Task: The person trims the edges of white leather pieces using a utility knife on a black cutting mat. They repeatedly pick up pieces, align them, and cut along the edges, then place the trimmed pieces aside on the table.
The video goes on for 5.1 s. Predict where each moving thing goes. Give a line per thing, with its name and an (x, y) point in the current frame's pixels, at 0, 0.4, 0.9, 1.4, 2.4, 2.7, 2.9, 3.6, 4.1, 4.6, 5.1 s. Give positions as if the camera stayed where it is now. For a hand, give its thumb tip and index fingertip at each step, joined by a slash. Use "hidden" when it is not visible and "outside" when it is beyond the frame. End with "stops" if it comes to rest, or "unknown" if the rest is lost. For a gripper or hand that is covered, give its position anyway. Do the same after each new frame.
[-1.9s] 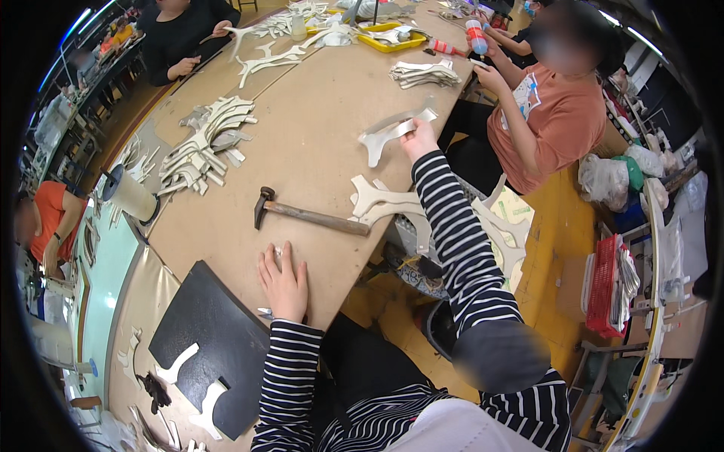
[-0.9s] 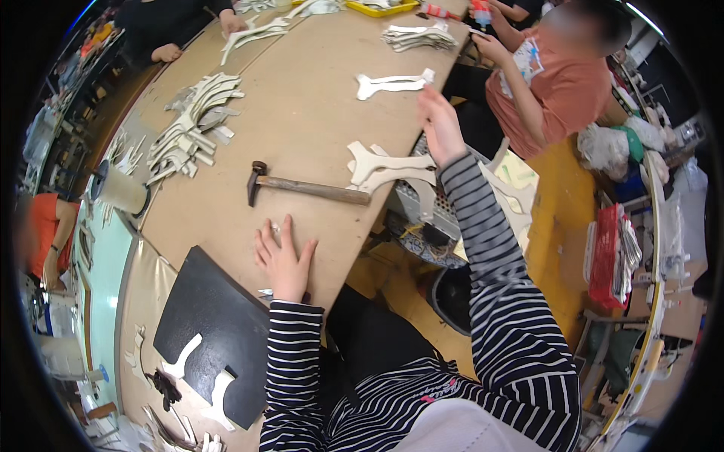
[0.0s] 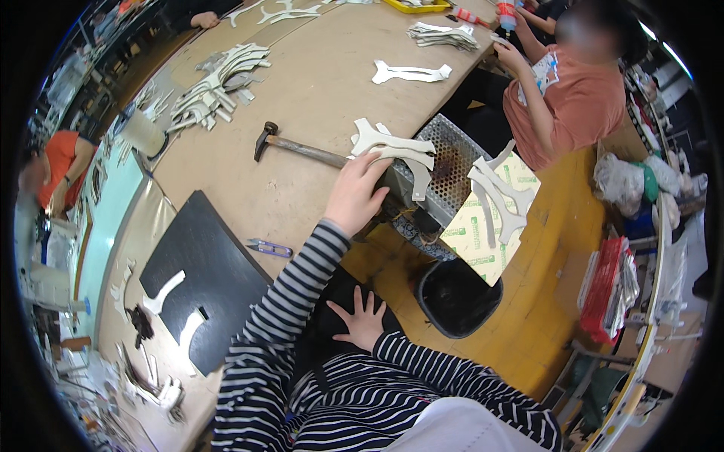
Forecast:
purple thread snips: (270, 247) (270, 247) (270, 247) (270, 247) (270, 247) (270, 247) (270, 247) (281, 241) (292, 269) (275, 284) (263, 301)
wide Y-shaped leather piece: hidden hidden hidden hidden (196, 329) (185, 270) (272, 167) (276, 174) stops
wide Y-shaped leather piece: (189, 332) (189, 332) (189, 332) (189, 332) (189, 332) (189, 332) (189, 332) (189, 332) (189, 332) (189, 332) (201, 345)
wide Y-shaped leather piece: (388, 144) (392, 140) (283, 93) (148, 379) (190, 349) (181, 357) (184, 328) (192, 329) (184, 323) (190, 324) (192, 340)
slim white leather piece: hidden hidden hidden hidden (186, 330) (180, 343) (187, 319) (198, 311) (184, 306) (146, 295) (165, 289)
slim white leather piece: hidden hidden hidden hidden (174, 328) (168, 342) (173, 305) (199, 297) (184, 307) (144, 303) (158, 282)
left hand: (379, 186)/(384, 160) (395, 144)/(399, 137) (276, 94)/(288, 86) (149, 379)/(149, 366) (195, 349)/(183, 332) (188, 357)/(181, 343) (192, 332)/(183, 322) (208, 317)/(189, 305) (191, 315)/(188, 316) (155, 315)/(155, 308) (215, 310)/(201, 303)
right hand: (336, 338)/(329, 301) (339, 335)/(334, 300) (344, 333)/(338, 298) (236, 287)/(231, 280) (216, 315)/(207, 302) (225, 262)/(225, 250) (311, 181)/(316, 165) (295, 222)/(293, 218) (308, 257)/(302, 250) (289, 281)/(287, 264) (283, 298)/(276, 281)

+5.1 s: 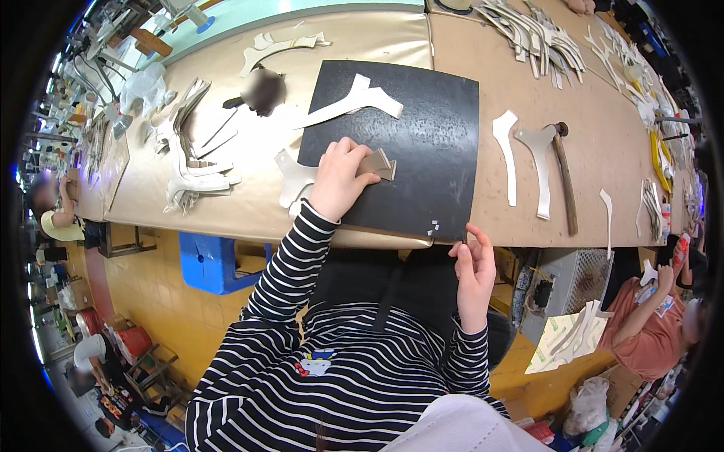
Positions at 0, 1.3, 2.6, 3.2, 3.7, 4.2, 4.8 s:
purple thread snips: (468, 240) (481, 247) (499, 265) (470, 287) (466, 294) (457, 291) (441, 232)
wide Y-shaped leather piece: (317, 181) (449, 283) (434, 265) (423, 280) (420, 286) (414, 284) (366, 243)
wide Y-shaped leather piece: (328, 173) (452, 276) (444, 261) (432, 276) (430, 282) (420, 276) (359, 234)
left hand: (375, 173)/(369, 153) (459, 243)/(475, 238) (455, 272)/(466, 254) (439, 288)/(449, 277) (437, 298)/(447, 286) (429, 294)/(440, 283) (377, 239)/(383, 229)
right hand: (462, 246)/(467, 226) (470, 259)/(479, 238) (500, 266)/(492, 241) (471, 292)/(459, 278) (468, 300)/(457, 291) (457, 297)/(448, 287) (451, 232)/(444, 224)

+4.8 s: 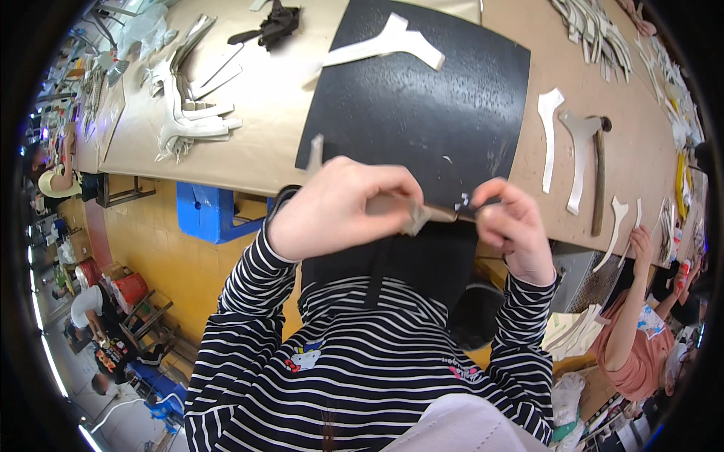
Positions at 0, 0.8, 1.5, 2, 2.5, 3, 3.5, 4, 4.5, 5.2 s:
purple thread snips: (473, 211) (559, 145) stops
wide Y-shaped leather piece: (385, 210) (297, 125) stops
wide Y-shaped leather piece: (382, 205) (360, 100) (364, 98) (457, 134) (385, 79) (386, 84) stops
slim white leather piece: (382, 45) (381, 57) (481, 181) (531, 246) (453, 175) (450, 160) (448, 154) (444, 147) stops
left hand: (400, 211)/(409, 198) (429, 140)/(436, 111) (425, 135)/(427, 119) (486, 178)/(504, 181) (428, 129)/(437, 114) (429, 131)/(438, 117) (433, 135)/(439, 122) stops
right hand: (484, 213)/(477, 202) (416, 63)/(432, 42) (520, 152)/(517, 136) (582, 235)/(585, 218) (474, 158)/(476, 148) (469, 148)/(473, 136) stops

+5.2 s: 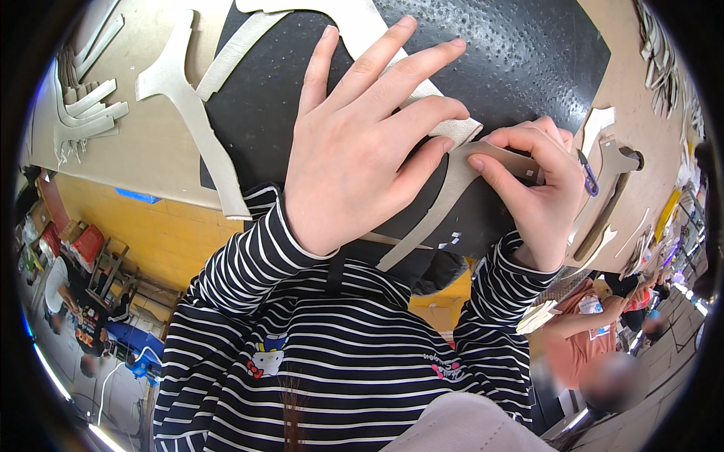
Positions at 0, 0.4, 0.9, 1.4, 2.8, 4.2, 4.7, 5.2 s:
wide Y-shaped leather piece: (365, 35) (366, 34) (366, 35) (366, 36) hidden hidden hidden (372, 52)
slim white leather piece: (451, 188) (451, 187) (452, 188) (452, 188) (450, 191) (453, 189) (453, 187) (449, 172)
right hand: (476, 162)/(490, 144) (477, 162)/(489, 144) (475, 160)/(489, 144) (476, 160)/(490, 143) (485, 148)/(493, 134) (489, 143)/(493, 134) (490, 143)/(494, 135) (504, 113)/(540, 91)

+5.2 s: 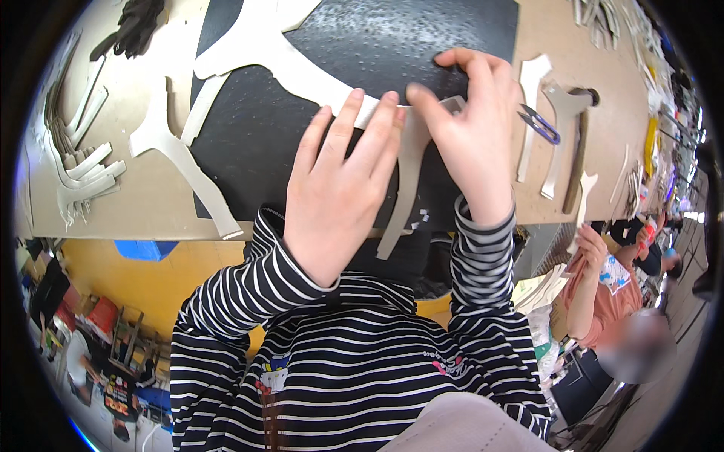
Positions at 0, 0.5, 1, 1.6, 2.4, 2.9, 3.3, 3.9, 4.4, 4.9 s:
wooden-handled hammer: (581, 147) (583, 121) (617, 162) (592, 183) (525, 165) (540, 181) (540, 189) stops
wide Y-shaped leather piece: (181, 160) (181, 160) (181, 160) (181, 160) (181, 160) (181, 160) (181, 160) (181, 160) (187, 144) (296, 96)
wide Y-shaped leather piece: (311, 79) (283, 87) (268, 87) (263, 81) (280, 77) outside outside stops
slim white leather piece: (411, 164) (411, 151) (414, 156) (416, 156) (393, 147) (525, 36) (522, 6) stops
slim white leather piece: (212, 90) (212, 90) (212, 90) (212, 90) (212, 90) (212, 90) (271, 42) (419, 189) (458, 223) (502, 235)
left hand: (369, 161)/(398, 116) (376, 116)/(382, 80) (347, 105)/(357, 75) (343, 103)/(356, 72) (403, 84)/(421, 47) (515, 33)/(557, 4) (290, 60)/(254, 22) (382, 187)/(387, 161) (196, 139)/(154, 126) (309, 133)/(297, 93)
right hand: (436, 95)/(460, 64) (586, 109)/(592, 105) (555, 158)/(589, 124) (506, 180)/(529, 147) (521, 171)/(538, 150) (519, 180)/(535, 159) (492, 190)/(500, 170) (417, 168)/(445, 102) (482, 171)/(472, 163) (517, 191)/(499, 173)

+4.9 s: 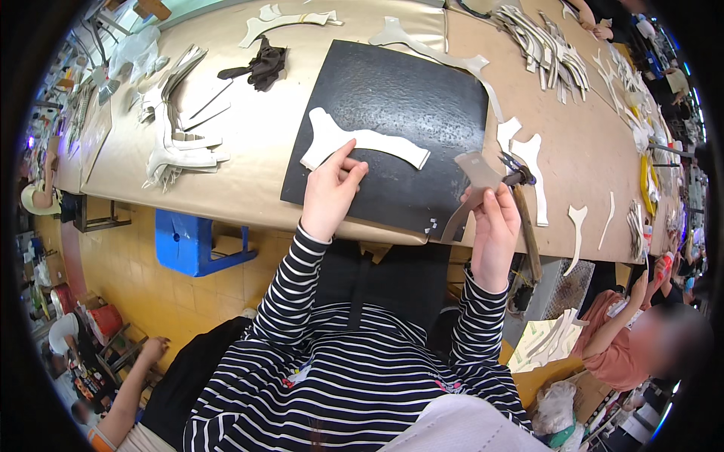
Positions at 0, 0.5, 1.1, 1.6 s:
slim white leather piece: (473, 198) (442, 169) (450, 173) (472, 170)
left hand: (364, 163)/(359, 142) (407, 190)/(410, 179) (418, 190)/(423, 182) (407, 165)/(409, 149)
right hand: (489, 190)/(476, 182) (461, 197)/(479, 175) (432, 200)/(435, 187) (446, 187)/(450, 175)

